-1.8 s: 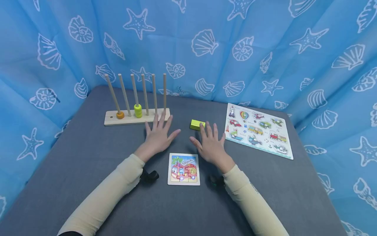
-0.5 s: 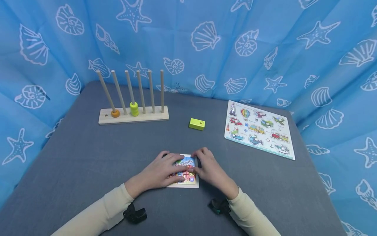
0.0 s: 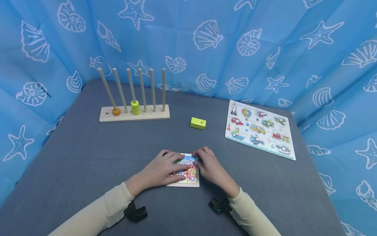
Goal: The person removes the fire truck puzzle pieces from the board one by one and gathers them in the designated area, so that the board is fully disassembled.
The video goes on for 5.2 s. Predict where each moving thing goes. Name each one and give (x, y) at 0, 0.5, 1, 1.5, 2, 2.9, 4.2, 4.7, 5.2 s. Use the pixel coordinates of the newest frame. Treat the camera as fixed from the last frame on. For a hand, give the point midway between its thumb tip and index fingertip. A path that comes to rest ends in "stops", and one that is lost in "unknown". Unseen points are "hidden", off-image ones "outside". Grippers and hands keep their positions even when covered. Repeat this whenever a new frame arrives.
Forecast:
blue sky and ladder corner puzzle piece: (193, 160) (192, 160) (192, 160) (192, 161) (191, 160) (192, 160) (227, 161) (232, 165) (234, 164)
right hand: (197, 160) (197, 161) (199, 160) (198, 163) (200, 165) (197, 159) (233, 158) (238, 163) (240, 162)

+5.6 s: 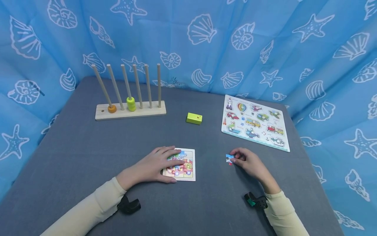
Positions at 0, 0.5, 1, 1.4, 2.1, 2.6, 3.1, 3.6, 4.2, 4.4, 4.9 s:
red puzzle piece with yellow hose: (188, 165) (188, 165) (188, 165) (188, 165) (188, 165) (187, 164) (187, 164) (187, 164) (194, 163) (201, 165) (225, 171)
right hand: (235, 158) (235, 157) (206, 160) (193, 164) (193, 164) (194, 163) (194, 160) (194, 160) (201, 160) (207, 161) (231, 167)

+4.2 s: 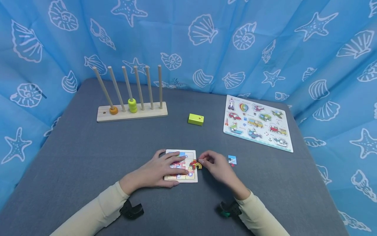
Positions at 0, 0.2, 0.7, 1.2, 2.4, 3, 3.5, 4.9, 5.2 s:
red puzzle piece with yellow hose: (196, 165) (203, 166) (227, 172) (234, 172) stops
right hand: (203, 161) (209, 162) (234, 168) (242, 169) (240, 170) (203, 172) (196, 175) stops

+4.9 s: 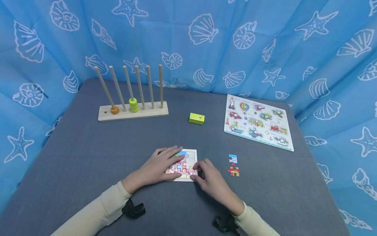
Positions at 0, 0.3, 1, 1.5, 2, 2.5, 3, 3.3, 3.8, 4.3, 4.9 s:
red and yellow corner puzzle piece with wheel: (191, 173) (191, 172) (205, 174) (234, 186) (236, 186) (237, 187) (236, 186) stops
right hand: (196, 173) (196, 172) (212, 172) (240, 182) (242, 183) (242, 185) (241, 181) (223, 168) (190, 159) (189, 159) (190, 156)

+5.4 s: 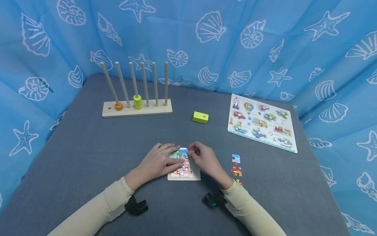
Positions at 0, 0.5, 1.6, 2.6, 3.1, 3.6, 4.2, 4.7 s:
blue puzzle piece with green tab: (184, 151) (184, 152) (223, 153) (225, 157) stops
right hand: (192, 152) (193, 151) (230, 154) (219, 156) (194, 165) (191, 164) (192, 162) (193, 160)

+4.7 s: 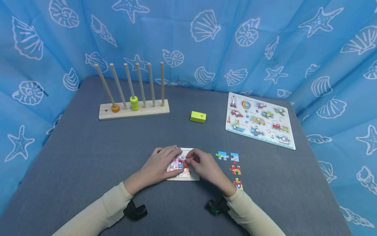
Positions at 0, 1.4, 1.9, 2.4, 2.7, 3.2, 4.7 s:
red and blue truck body puzzle piece: (184, 163) (193, 161) (221, 165) stops
right hand: (191, 160) (201, 156) (228, 162) (229, 164) (228, 167) (228, 169) (193, 173)

